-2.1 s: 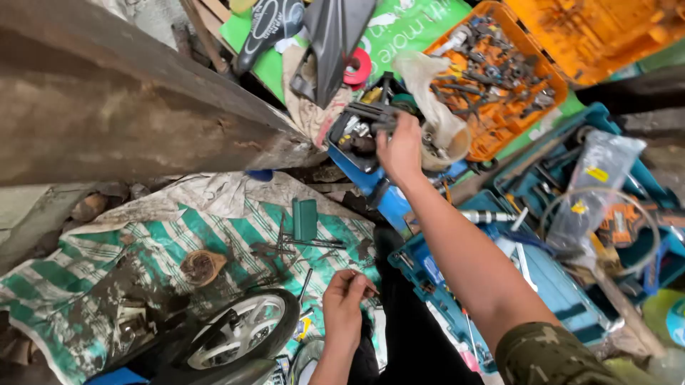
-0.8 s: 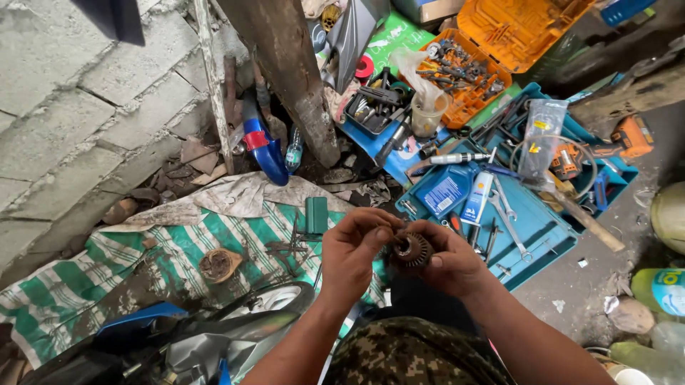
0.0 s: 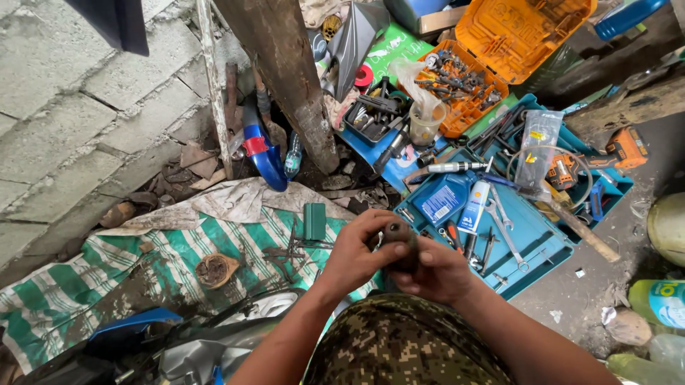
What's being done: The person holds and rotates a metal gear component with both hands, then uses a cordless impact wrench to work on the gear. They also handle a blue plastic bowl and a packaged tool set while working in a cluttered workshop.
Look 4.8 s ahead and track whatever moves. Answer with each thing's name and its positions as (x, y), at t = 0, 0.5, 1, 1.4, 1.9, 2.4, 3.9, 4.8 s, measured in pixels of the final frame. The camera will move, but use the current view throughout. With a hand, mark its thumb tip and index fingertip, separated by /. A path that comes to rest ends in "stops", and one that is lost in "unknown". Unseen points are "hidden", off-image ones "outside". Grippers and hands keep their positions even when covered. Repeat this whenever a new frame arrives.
metal drill chuck with gear teeth: (398, 244) (417, 239) (414, 240) (412, 231) (427, 230) (490, 200) (519, 202) (534, 181)
left hand: (410, 249)/(407, 224) (423, 253)/(424, 222) (419, 252)/(420, 222) (418, 242)/(418, 214) (433, 240)/(434, 216) (495, 209)/(496, 189) (511, 149)/(530, 150) (553, 142)/(574, 159)
right hand: (424, 257)/(395, 249) (448, 221)/(393, 235) (432, 261)/(405, 245) (454, 241)/(421, 212) (441, 226)/(407, 236) (506, 217)/(475, 210) (537, 208)/(494, 205) (532, 203)/(496, 194)

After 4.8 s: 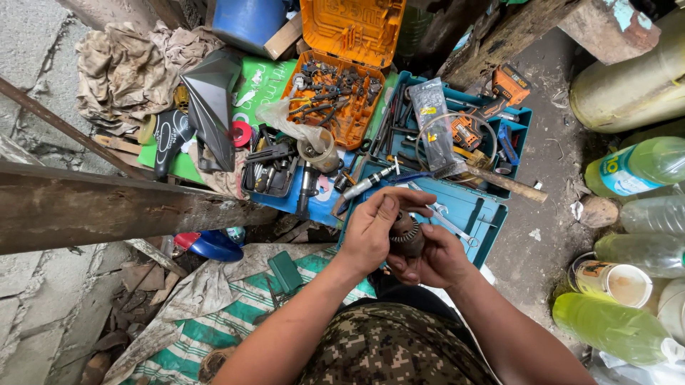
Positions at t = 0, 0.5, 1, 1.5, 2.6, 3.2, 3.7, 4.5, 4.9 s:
metal drill chuck with gear teeth: (405, 233) (399, 237) (392, 241) (387, 242) (381, 243) (376, 241) (374, 241) (372, 255) (374, 257)
left hand: (398, 193)/(428, 198) (380, 190)/(402, 211) (362, 191)/(386, 222) (364, 193)/(382, 222) (355, 198)/(369, 227) (348, 191)/(364, 225) (355, 195)/(385, 211) (354, 215)/(373, 240) (352, 215)/(375, 242)
right hand: (429, 223)/(390, 235) (425, 224)/(388, 239) (416, 225)/(382, 246) (401, 251)/(379, 225) (374, 271)/(384, 232) (367, 269)/(372, 229) (390, 247)/(361, 216) (379, 275)/(373, 243) (369, 280)/(369, 239)

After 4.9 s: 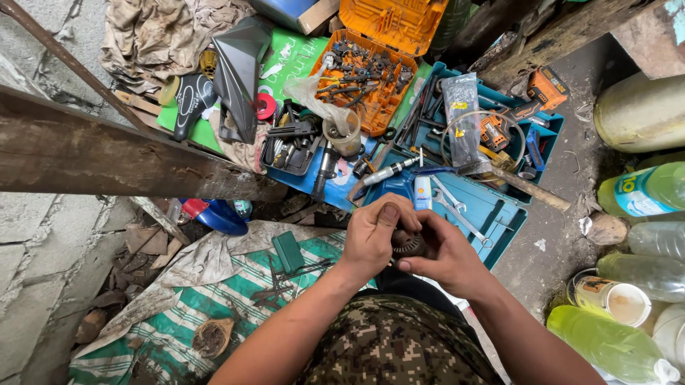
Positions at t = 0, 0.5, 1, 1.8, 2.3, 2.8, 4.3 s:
metal drill chuck with gear teeth: (407, 244) (408, 247) (411, 248) (408, 255) (403, 260) (404, 260) (408, 257)
left hand: (393, 199)/(412, 229) (390, 204)/(409, 232) (403, 211)/(418, 222) (395, 225)/(409, 230) (392, 231)/(410, 239) (409, 266)/(411, 242) (407, 263)/(406, 237)
right hand: (396, 267)/(399, 226) (398, 275)/(396, 231) (410, 274)/(399, 226) (410, 278)/(403, 236) (414, 276)/(402, 230) (416, 279)/(400, 238) (417, 274)/(400, 246)

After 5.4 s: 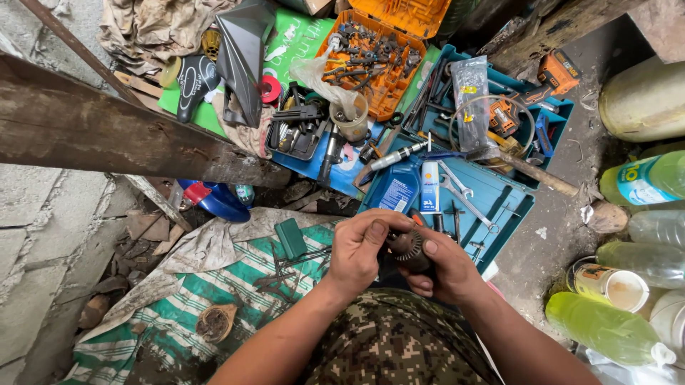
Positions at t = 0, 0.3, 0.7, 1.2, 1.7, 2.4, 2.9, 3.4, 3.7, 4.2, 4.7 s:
metal drill chuck with gear teeth: (408, 248) (406, 248) (413, 263) (420, 247) (418, 251) (421, 257) (414, 251) (409, 254) (411, 252) (415, 251) (412, 255)
small thin metal bit: hidden hidden hidden (412, 226) (398, 220) (400, 234) (399, 227) (390, 223) (391, 223) hidden hidden
left hand: (383, 216)/(408, 227) (381, 214)/(405, 226) (390, 228)/(417, 239) (410, 213)/(419, 220) (389, 200)/(395, 201) (395, 213)/(403, 213) (395, 217)/(411, 223) (385, 216)/(400, 228) (389, 221)/(399, 229) (393, 225)/(405, 235) (397, 232)/(403, 239)
right hand: (427, 246)/(398, 237) (425, 246)/(393, 233) (429, 238)/(394, 277) (434, 224)/(402, 272) (440, 231)/(396, 257) (440, 241)/(397, 263) (436, 241)/(392, 247) (431, 246)/(392, 253) (430, 254)/(397, 231) (427, 273)/(413, 234) (418, 269)/(407, 236)

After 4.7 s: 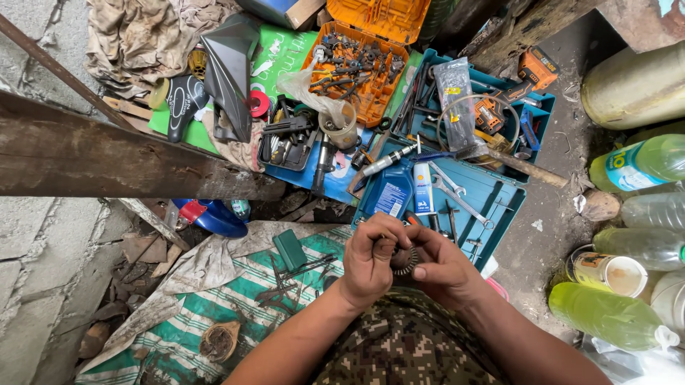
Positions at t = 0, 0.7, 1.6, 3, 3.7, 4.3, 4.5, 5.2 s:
metal drill chuck with gear teeth: (405, 260) (407, 269) (400, 253) (276, 352) (288, 362) (296, 367) outside (294, 383)
left hand: (387, 238)/(394, 245) (392, 241)/(404, 249) (403, 259)/(398, 230) (273, 364)/(267, 355) outside outside/(261, 371) outside/(265, 382) outside/(269, 377)
right hand: (412, 273)/(400, 240) (425, 274)/(395, 241) (409, 266)/(397, 238) (284, 354)/(292, 342) (291, 350)/(301, 350) (286, 355)/(304, 357) (288, 382)/(303, 377) (299, 384)/(317, 377)

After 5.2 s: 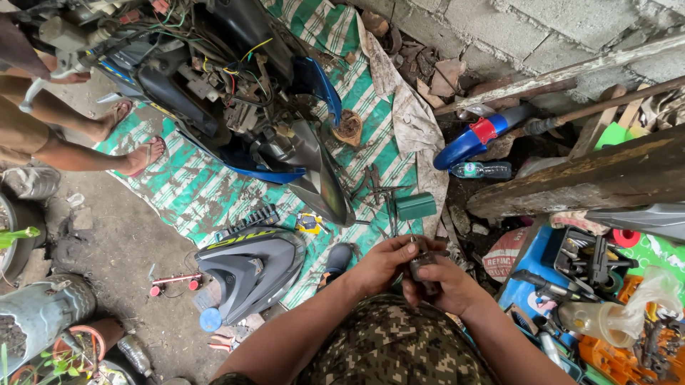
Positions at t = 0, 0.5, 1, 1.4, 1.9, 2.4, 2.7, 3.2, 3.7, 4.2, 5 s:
metal drill chuck with gear teeth: (423, 267) (427, 267) (446, 268) (454, 278) (470, 291) (474, 296) (474, 289) (464, 292) (435, 273) (463, 304) (493, 304)
small thin metal bit: hidden (420, 245) (442, 248) (453, 263) (471, 268) hidden hidden hidden hidden hidden hidden
left hand: (418, 247)/(435, 246) (430, 253)/(441, 255) (454, 262)/(470, 256) (463, 277)/(468, 263) (476, 267)/(502, 273) (504, 267)/(508, 293) (491, 260)/(490, 277) (484, 301)/(473, 283) (447, 289)/(444, 272) (468, 319)/(472, 309) (498, 322)/(497, 308)
right hand: (420, 271)/(410, 281) (415, 277)/(405, 260) (438, 289)/(428, 282) (432, 302)/(430, 286) (459, 316)/(442, 286) (497, 305)/(458, 295) (478, 319)/(459, 323) (464, 351)/(485, 338) (519, 374)/(523, 372) outside outside

